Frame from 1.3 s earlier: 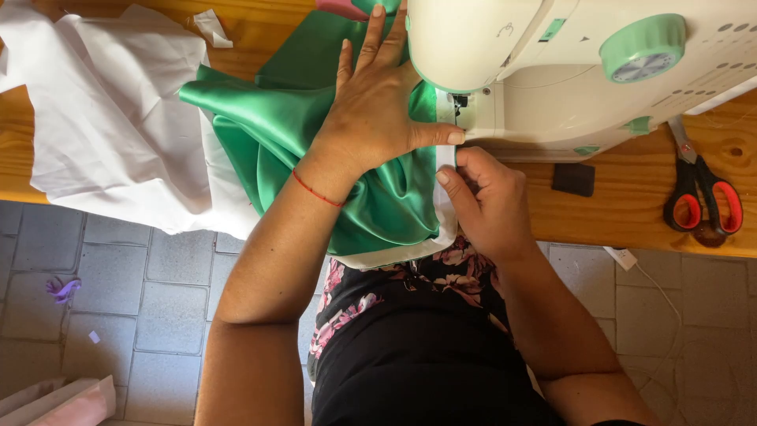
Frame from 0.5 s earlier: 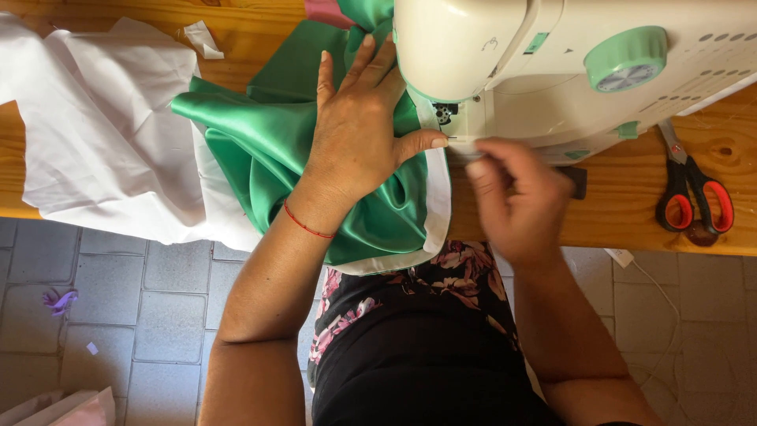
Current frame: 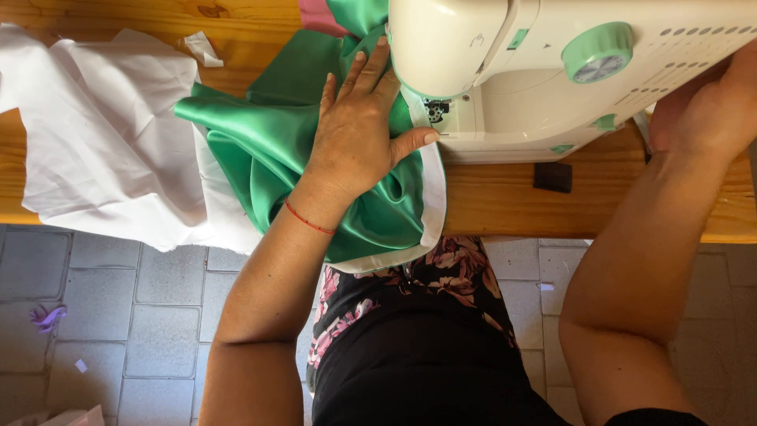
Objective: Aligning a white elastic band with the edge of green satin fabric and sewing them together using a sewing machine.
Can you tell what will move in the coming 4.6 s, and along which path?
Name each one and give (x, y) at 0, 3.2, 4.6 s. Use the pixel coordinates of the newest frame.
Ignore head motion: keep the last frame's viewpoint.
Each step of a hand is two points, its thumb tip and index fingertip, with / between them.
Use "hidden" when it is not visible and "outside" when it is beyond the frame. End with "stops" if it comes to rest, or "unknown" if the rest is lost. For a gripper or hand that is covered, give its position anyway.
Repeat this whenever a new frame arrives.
green satin fabric: (305, 144) (303, 134) (299, 126)
left hand: (436, 136)/(402, 54) (453, 132)/(422, 21) (452, 143)/(433, 30)

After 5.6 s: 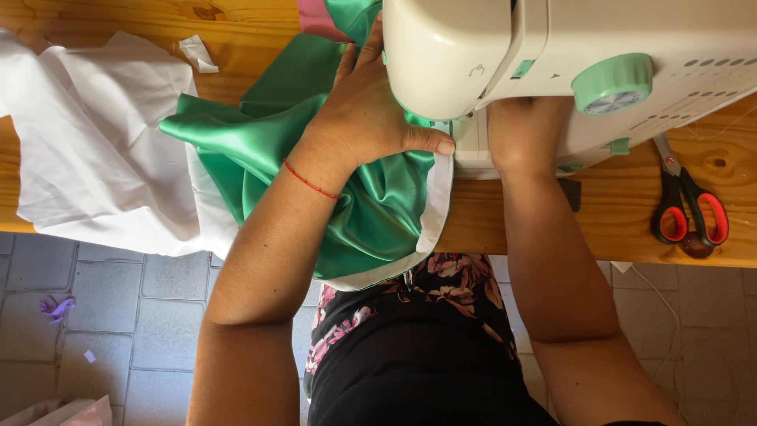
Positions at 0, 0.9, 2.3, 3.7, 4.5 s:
green satin fabric: (296, 140) (314, 154) (325, 155) (302, 149) (305, 147)
left hand: (454, 160)/(441, 41) (433, 174)/(425, 177) (438, 178)/(437, 184) (402, 162)/(418, 144) (419, 197)/(431, 136)
right hand: (494, 70)/(485, 47) (467, 172)/(465, 167) (462, 187)/(457, 184) (451, 155)/(427, 154) (443, 159)/(428, 161)

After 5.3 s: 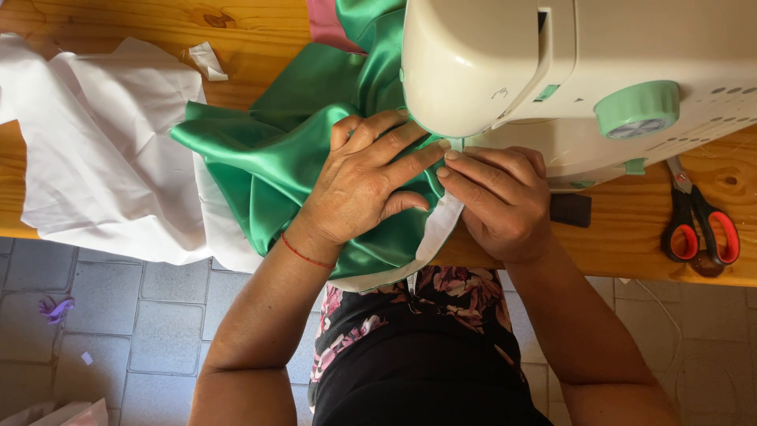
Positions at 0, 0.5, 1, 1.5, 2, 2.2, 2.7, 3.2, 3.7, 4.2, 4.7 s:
green satin fabric: (310, 148) (310, 148) (311, 148) (311, 149) (309, 150) (310, 149) (310, 149) (309, 154) (324, 171) stops
white elastic band: (440, 225) (440, 225) (440, 225) (440, 225) (439, 223) (439, 222) (438, 222) (439, 226) (450, 213) stops
left hand: (431, 215)/(444, 143) (432, 215)/(444, 144) (431, 213)/(443, 144) (434, 214)/(443, 143) (432, 218)/(440, 144) (427, 218)/(437, 148) (428, 218)/(434, 143) (417, 195)/(414, 154) (455, 209)/(435, 209) (458, 208)/(437, 209) (444, 202)/(444, 211)

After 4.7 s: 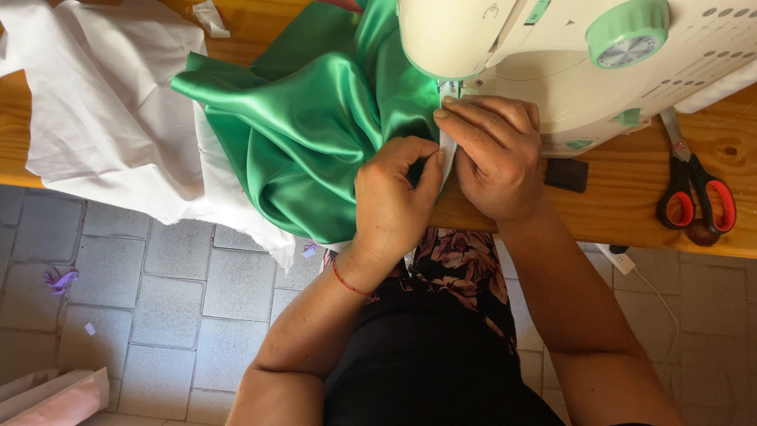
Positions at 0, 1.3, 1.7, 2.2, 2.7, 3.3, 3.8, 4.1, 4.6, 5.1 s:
green satin fabric: (322, 118) (313, 105) (314, 100) (314, 99) (316, 98) (316, 97) (325, 102) (296, 99) stops
white elastic band: (446, 163) (436, 183) (435, 182) (434, 180) (435, 178) (432, 176) (442, 135) (434, 84) (442, 84) (443, 86)
small black rectangular seam guide: (567, 174) (567, 174) (567, 174) (567, 174) (567, 174) (567, 174) (567, 174) (555, 178) (537, 185) (510, 202)
left hand: (438, 152)/(438, 161) (420, 128)/(438, 107) (440, 162)/(442, 106) (440, 161)/(443, 107) (441, 158)/(444, 101) (432, 151)/(433, 91) (429, 153)/(441, 134) (395, 100)/(410, 99) (402, 95)/(418, 91) (398, 96)/(417, 91)
right hand: (460, 120)/(432, 114) (442, 135)/(430, 135) (442, 133)/(430, 128) (443, 132)/(431, 127) (450, 124)/(433, 122) (450, 119)/(433, 118) (454, 119)/(434, 118) (512, 163)/(509, 156) (504, 227)/(525, 193) (501, 227)/(498, 217)

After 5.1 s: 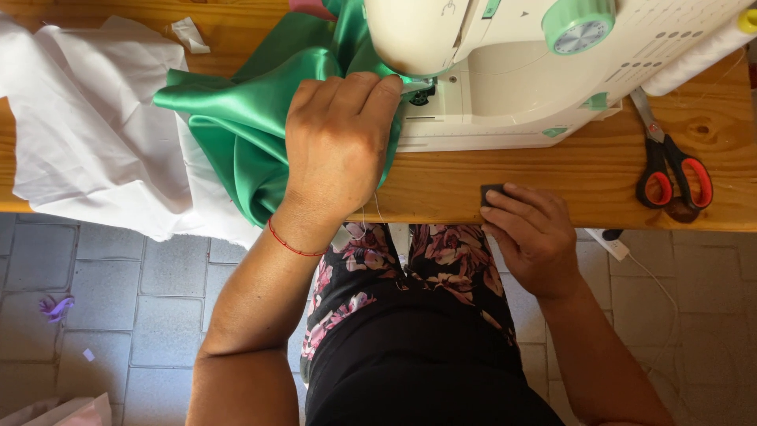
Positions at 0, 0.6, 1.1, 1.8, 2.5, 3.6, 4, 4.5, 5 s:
green satin fabric: (274, 109) (271, 110) (267, 109) (267, 105) (287, 107) (304, 126) stops
white elastic band: (414, 85) (410, 89) (410, 86) (415, 93) (420, 100) (416, 169) (419, 150) (421, 155) (423, 168)
small black rectangular seam guide: (494, 195) (479, 154) (454, 132) (429, 102) (443, 99) stops
left hand: (372, 98)/(390, 92) (368, 102)/(387, 93) (377, 98)/(387, 98) (365, 100)/(373, 120) (403, 123)/(407, 149) (412, 221)/(404, 209) (423, 167)/(404, 167) (415, 165)/(409, 173) (420, 171)/(417, 176)
right hand: (487, 220)/(483, 210) (497, 142)/(496, 136) (461, 138)/(466, 112) (415, 125)/(399, 124) (452, 117)/(453, 79) (430, 147)/(415, 150) (428, 147)/(423, 152) (437, 139)/(422, 147) (428, 117)/(409, 118)

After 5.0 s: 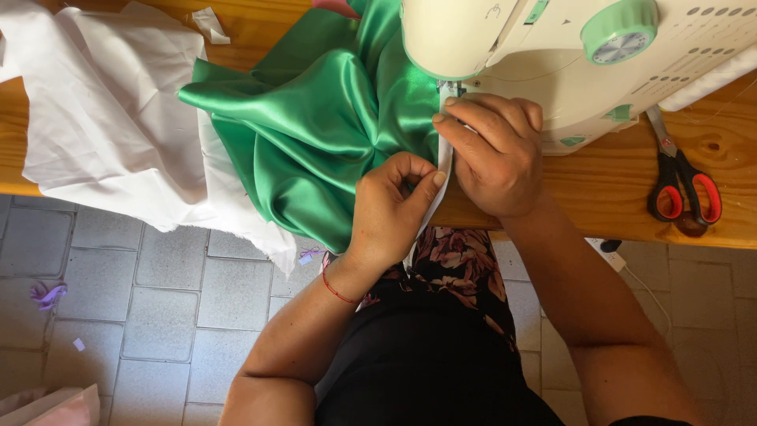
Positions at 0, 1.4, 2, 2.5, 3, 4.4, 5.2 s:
green satin fabric: (325, 124) (312, 98) (314, 97) (314, 96) (314, 97) (322, 101) (326, 126)
white elastic band: (442, 172) (429, 189) (430, 183) (430, 181) (429, 180) (431, 177) (443, 161)
left hand: (439, 174)/(435, 180) (422, 175)/(440, 100) (426, 169)/(438, 97) (428, 171)/(440, 93) (427, 172)/(427, 96) (417, 142)/(410, 119) (439, 174)/(427, 170)
right hand: (453, 121)/(434, 121) (439, 130)/(428, 125) (442, 125)/(434, 124) (444, 122)/(436, 119) (445, 118)/(434, 116) stops

